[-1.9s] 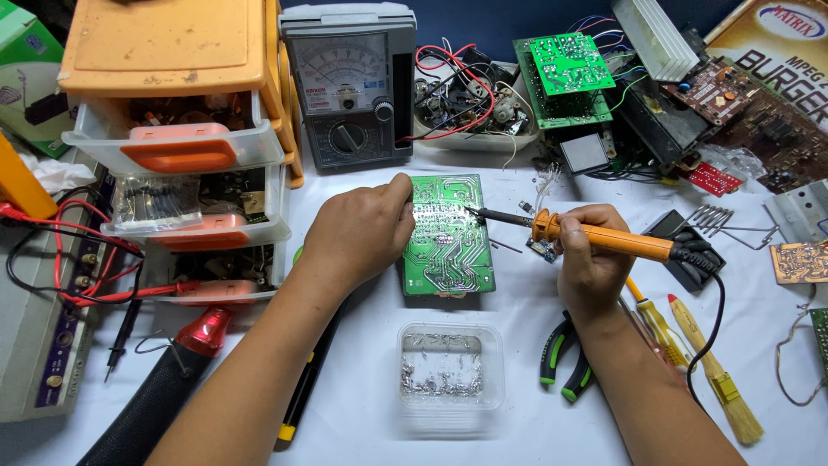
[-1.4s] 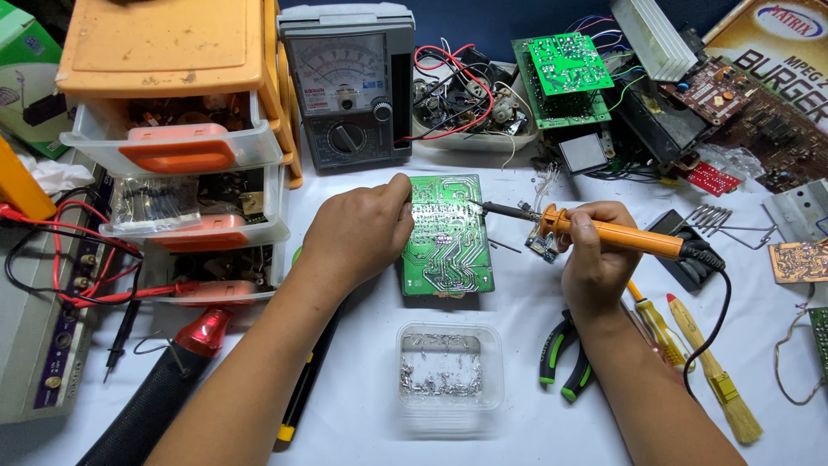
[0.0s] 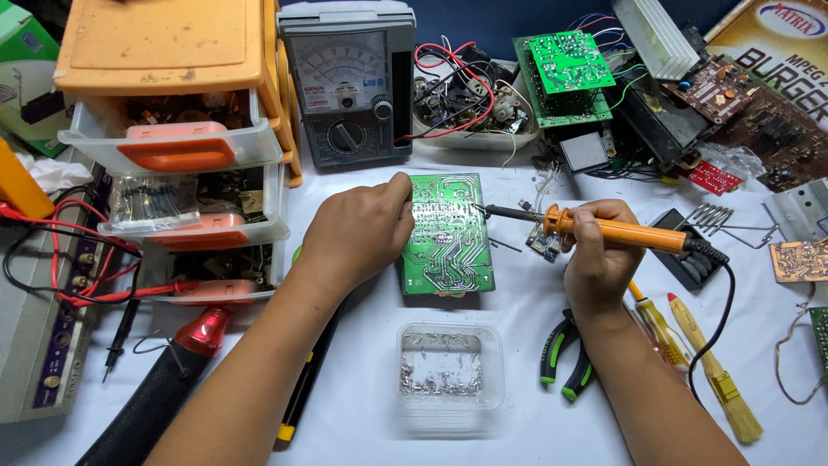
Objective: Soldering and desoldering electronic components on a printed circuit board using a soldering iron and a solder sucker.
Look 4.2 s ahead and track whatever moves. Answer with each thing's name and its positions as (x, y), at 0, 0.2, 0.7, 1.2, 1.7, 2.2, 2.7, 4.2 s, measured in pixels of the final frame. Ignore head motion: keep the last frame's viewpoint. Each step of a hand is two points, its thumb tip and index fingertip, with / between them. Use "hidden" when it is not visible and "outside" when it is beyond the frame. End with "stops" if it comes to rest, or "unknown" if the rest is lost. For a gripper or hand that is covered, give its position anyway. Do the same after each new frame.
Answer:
left hand: (401, 200)/(398, 205) (401, 200)/(398, 205) (401, 199)/(398, 206) (401, 200)/(398, 206) (400, 200)/(399, 204) (410, 203)/(412, 202) (437, 193)/(436, 196) (435, 201)/(436, 206)

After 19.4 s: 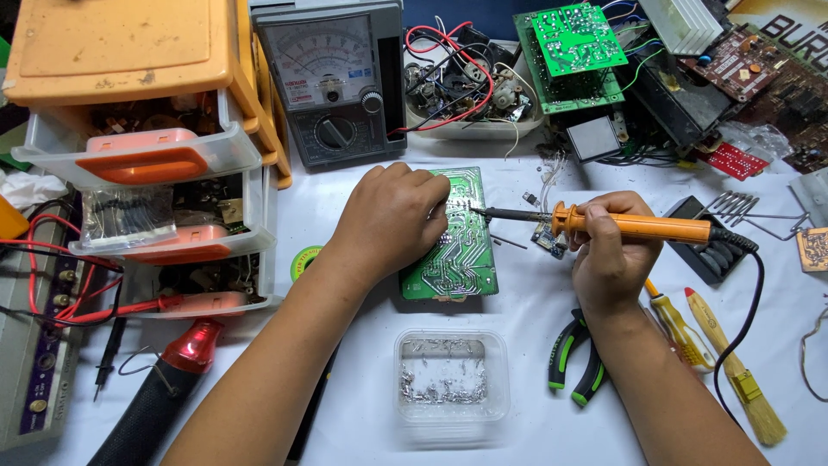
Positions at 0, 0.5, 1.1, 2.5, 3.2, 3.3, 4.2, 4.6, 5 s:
left hand: (439, 203)/(439, 203) (438, 202)/(439, 203) (439, 202)/(438, 203) (433, 200)/(423, 199) (413, 185)/(397, 180) (414, 182)/(398, 181) (417, 182)/(407, 181) stops

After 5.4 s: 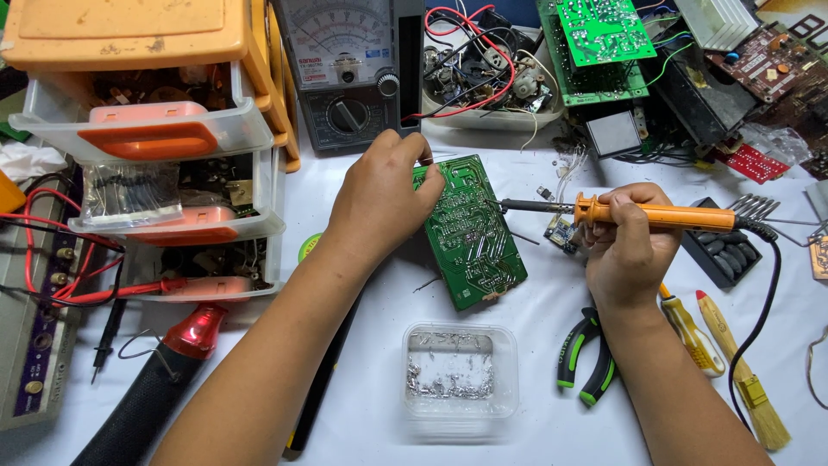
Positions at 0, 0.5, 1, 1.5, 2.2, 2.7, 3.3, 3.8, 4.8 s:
orange soldering iron: (629, 214) (630, 212) (633, 207) (628, 207) (622, 201) (633, 205) (642, 211) (646, 210) (636, 216)
black and yellow solder sucker: (325, 369) (325, 369) (325, 369) (325, 369) (325, 369) (325, 369) (325, 369) (339, 361) (390, 108)
left hand: (432, 170)/(421, 170) (431, 170)/(420, 169) (431, 170)/(423, 168) (433, 168)/(427, 165) (432, 167)/(428, 164) (435, 164)/(426, 159) (397, 213)/(407, 196) (332, 376)/(347, 367) (390, 106)/(412, 91)
right hand: (619, 199)/(608, 205) (619, 197)/(611, 204) (628, 194)/(622, 201) (623, 193)/(614, 201) (619, 189)/(612, 196) (632, 191)/(621, 200) (639, 195)/(632, 202) (643, 197)/(638, 204) (629, 198)/(611, 207)

